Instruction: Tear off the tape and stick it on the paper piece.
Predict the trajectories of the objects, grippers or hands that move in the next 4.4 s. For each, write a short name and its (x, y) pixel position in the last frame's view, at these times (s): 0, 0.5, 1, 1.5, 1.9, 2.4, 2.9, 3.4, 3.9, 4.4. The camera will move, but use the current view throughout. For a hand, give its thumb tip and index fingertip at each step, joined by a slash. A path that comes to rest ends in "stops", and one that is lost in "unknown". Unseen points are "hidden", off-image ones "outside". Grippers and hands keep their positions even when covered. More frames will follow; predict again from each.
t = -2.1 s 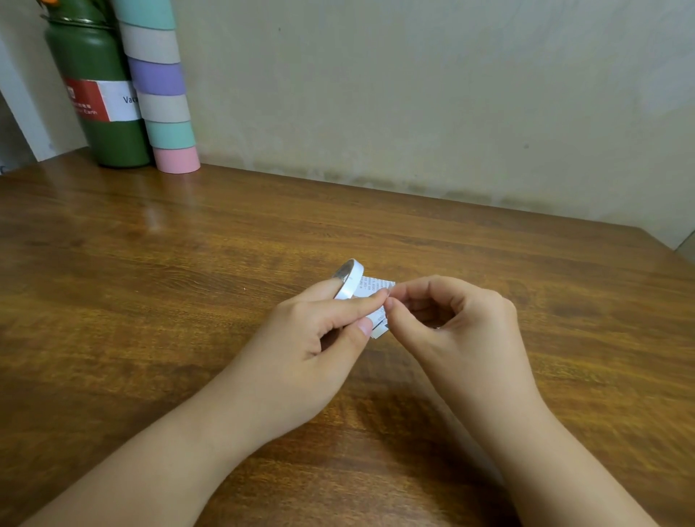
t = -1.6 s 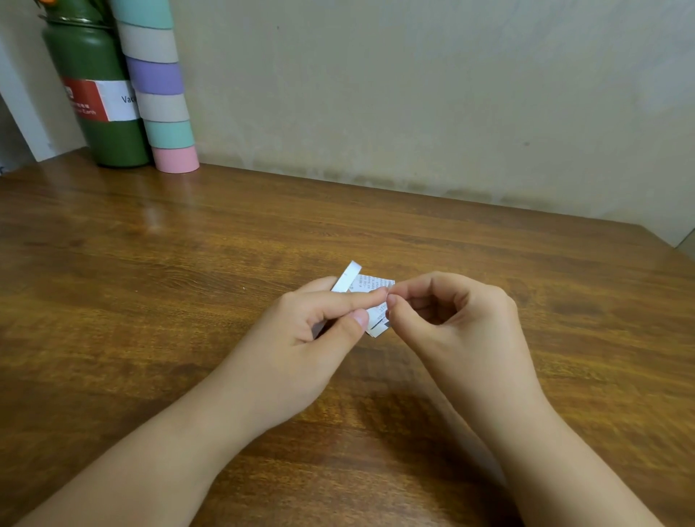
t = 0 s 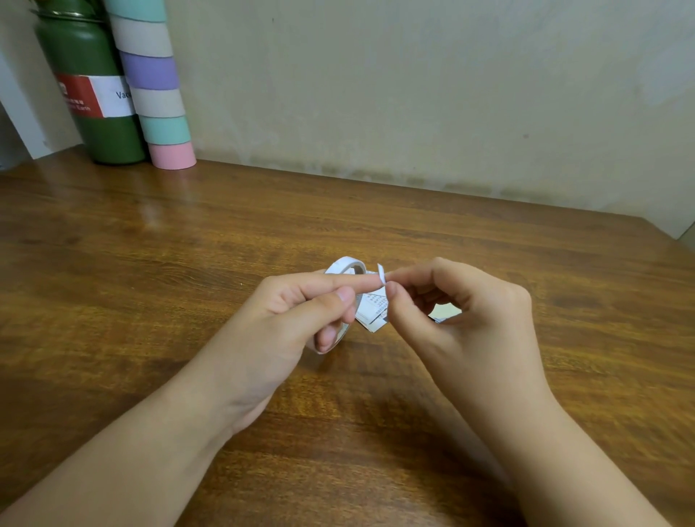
white tape roll: (339, 293) (339, 282) (337, 279) (334, 275) (338, 278) (325, 294) (285, 292) (220, 296) (267, 308) (267, 308)
printed paper slip: (370, 276) (370, 276) (370, 276) (370, 276) (370, 276) (370, 276) (370, 276) (370, 276) (347, 277) (349, 353)
small piece of double-sided tape: (381, 275) (382, 274) (384, 273) (387, 278) (393, 281) (372, 271) (337, 250) (334, 251) (304, 258) (322, 269)
small white tape backing scrap: hidden hidden hidden hidden (396, 283) (401, 274) (469, 293) hidden hidden hidden
left hand: (354, 292)/(396, 275) (356, 293)/(397, 274) (356, 290)/(398, 270) (365, 302)/(405, 280) (366, 303)/(408, 288) (344, 281)/(386, 272) (317, 265)/(349, 241) (280, 279)/(338, 249) (288, 265)/(309, 261) (295, 282)/(325, 270)
right hand: (390, 287)/(383, 286) (385, 288)/(382, 285) (393, 280)/(380, 285) (386, 289)/(383, 293) (395, 293)/(397, 302) (405, 282)/(407, 300) (477, 288)/(477, 294) (450, 277)/(440, 273) (370, 268)/(362, 272) (357, 361)/(364, 365)

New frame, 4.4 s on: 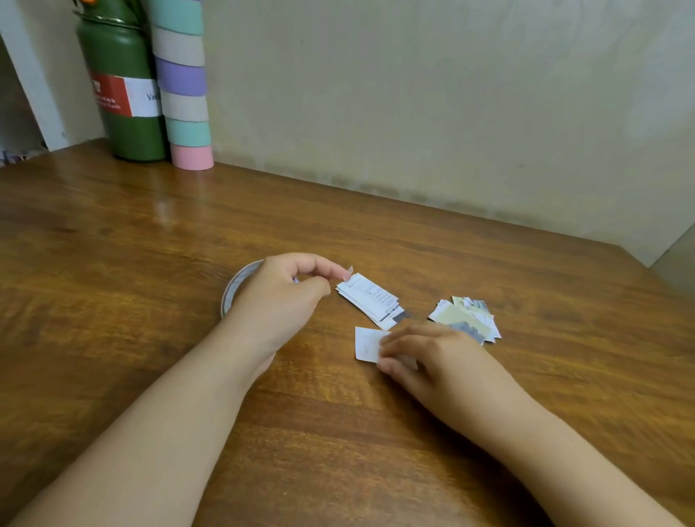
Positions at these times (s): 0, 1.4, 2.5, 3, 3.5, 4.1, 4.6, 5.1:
small piece of double-sided tape: (350, 273) (378, 323) (381, 340) (383, 341) hidden hidden hidden hidden
left hand: (324, 284)/(353, 275) (355, 337)/(383, 325) (360, 343)/(375, 348) (367, 347)/(390, 338) (370, 342)/(391, 336) (367, 347)/(388, 342) (362, 345)/(376, 346) (371, 347)/(379, 347)
right hand: (376, 356)/(379, 361) (389, 318)/(383, 341) (411, 340)/(377, 346) (411, 336)/(381, 348) (427, 320)/(400, 330) (423, 335)/(385, 344) (427, 309)/(416, 315) (364, 297)/(385, 292)

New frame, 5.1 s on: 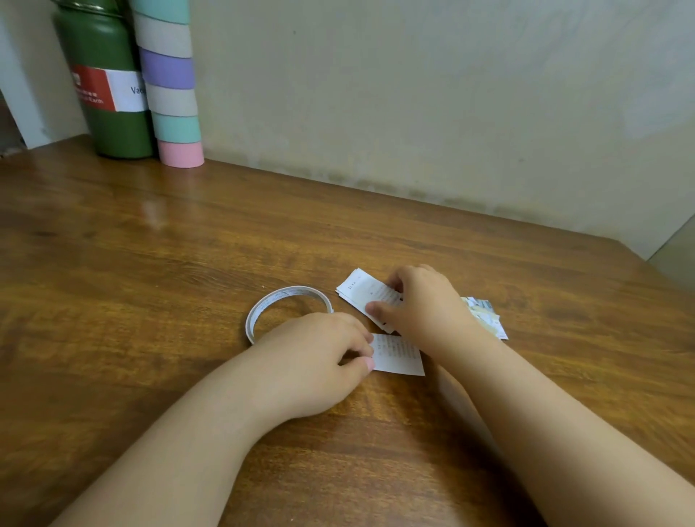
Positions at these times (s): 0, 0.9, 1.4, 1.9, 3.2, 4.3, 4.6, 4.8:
paper slip with boxed text and page number: (369, 293) (417, 339) (405, 350) stops
left hand: (377, 354)/(385, 352) (374, 365)/(394, 353) (366, 358)/(387, 352) (365, 351)/(384, 352) (362, 352)/(379, 351) (360, 348)/(385, 350) stops
right hand: (367, 299)/(388, 293) (417, 317)/(431, 344) (404, 325)/(435, 353) (397, 328)/(418, 349) (395, 327)/(420, 350) (400, 326)/(419, 346) (416, 332)/(425, 351) (414, 334)/(422, 351)

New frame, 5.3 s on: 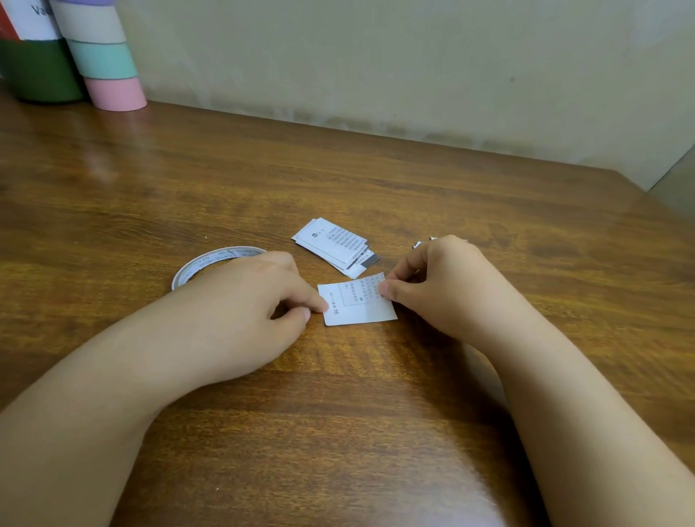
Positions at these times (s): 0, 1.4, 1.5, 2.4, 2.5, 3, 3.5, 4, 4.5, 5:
paper slip with boxed text and page number: (357, 300) (361, 226) (362, 223) (358, 222) (358, 222) (363, 217) (359, 220) (343, 198) (345, 204) (360, 213)
left hand: (313, 298)/(343, 300) (301, 230)/(320, 236) (304, 226)/(322, 237) (314, 232)/(310, 257) (315, 232)/(314, 251) (302, 224)/(322, 246) (318, 231)/(317, 253) (301, 215)/(308, 239) (301, 214)/(307, 245) (323, 227)/(323, 245)
right hand: (378, 279)/(384, 293) (380, 215)/(393, 227) (382, 213)/(395, 225) (376, 209)/(395, 230) (378, 210)/(397, 231) (386, 205)/(405, 223) (381, 206)/(400, 227) (391, 214)/(384, 229) (374, 223)/(387, 235) (355, 216)/(353, 210)

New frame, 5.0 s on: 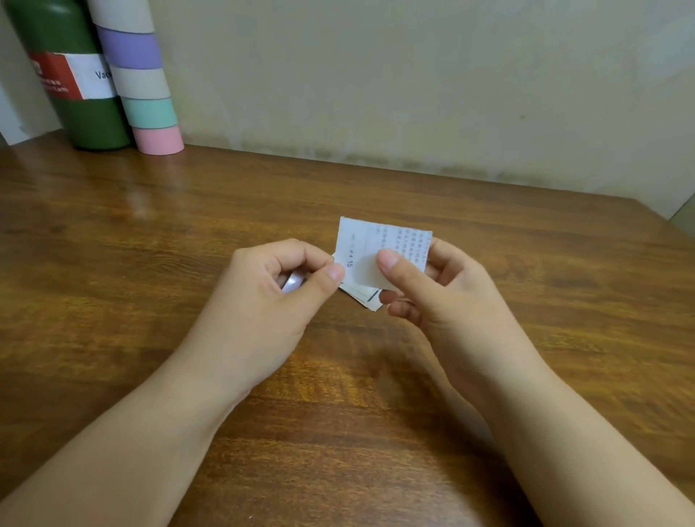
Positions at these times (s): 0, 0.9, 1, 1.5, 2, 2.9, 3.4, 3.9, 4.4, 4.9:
white tape roll: (291, 283) (291, 283) (291, 283) (291, 283) (291, 283) (291, 283) (291, 283) (291, 283) (309, 284) (352, 299)
paper slip with boxed text and page number: (382, 254) (366, 307) (368, 334) (367, 348) (368, 347) (370, 348) (371, 348) (380, 330) (460, 293) (479, 291)
left hand: (348, 266)/(349, 284) (351, 293)/(324, 314) (347, 318)/(332, 327) (359, 331)/(333, 337) (352, 332)/(333, 337) (353, 332)/(334, 338) (352, 333)/(333, 339) (340, 307)/(345, 312) (300, 282)/(327, 276) (349, 306)/(374, 295)
right hand: (378, 259)/(375, 250) (376, 284)/(407, 316) (373, 309)/(399, 330) (347, 329)/(371, 316) (360, 314)/(380, 305) (359, 319)/(379, 305) (347, 331)/(371, 306) (392, 306)/(395, 311) (473, 294)/(480, 277) (362, 299)/(349, 285)

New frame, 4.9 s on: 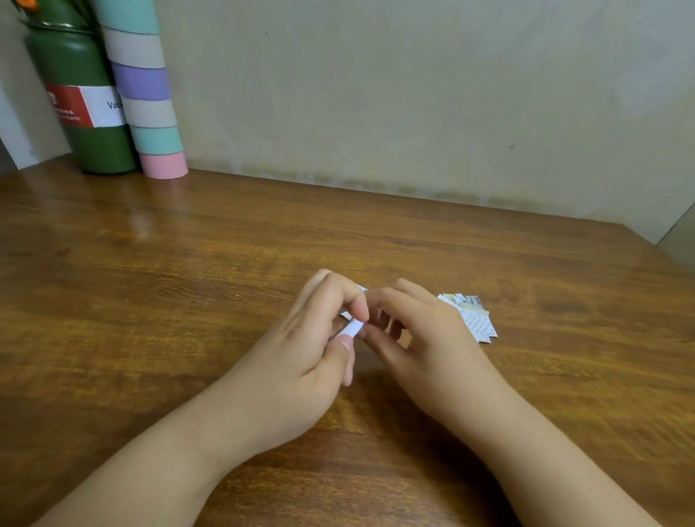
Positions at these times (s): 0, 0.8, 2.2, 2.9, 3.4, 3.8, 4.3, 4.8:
white tape roll: (347, 328) (331, 290) (338, 303) (341, 307) (314, 303) (330, 319) (318, 323) (302, 294)
small piece of double-sided tape: hidden hidden hidden (359, 313) (360, 256) (345, 263) (333, 275) (307, 238)
left hand: (345, 332)/(369, 323) (357, 311)/(364, 326) (354, 309)/(355, 332) (346, 295)/(356, 325) (331, 303)/(363, 266) (329, 305)/(372, 274) (332, 312)/(358, 294) (296, 287)/(325, 255)
right hand: (358, 324)/(345, 312) (364, 302)/(362, 276) (357, 309)/(358, 307) (360, 317)/(360, 324) (392, 319)/(348, 263) (389, 315)/(342, 261) (402, 308)/(336, 261) (421, 289)/(381, 249)

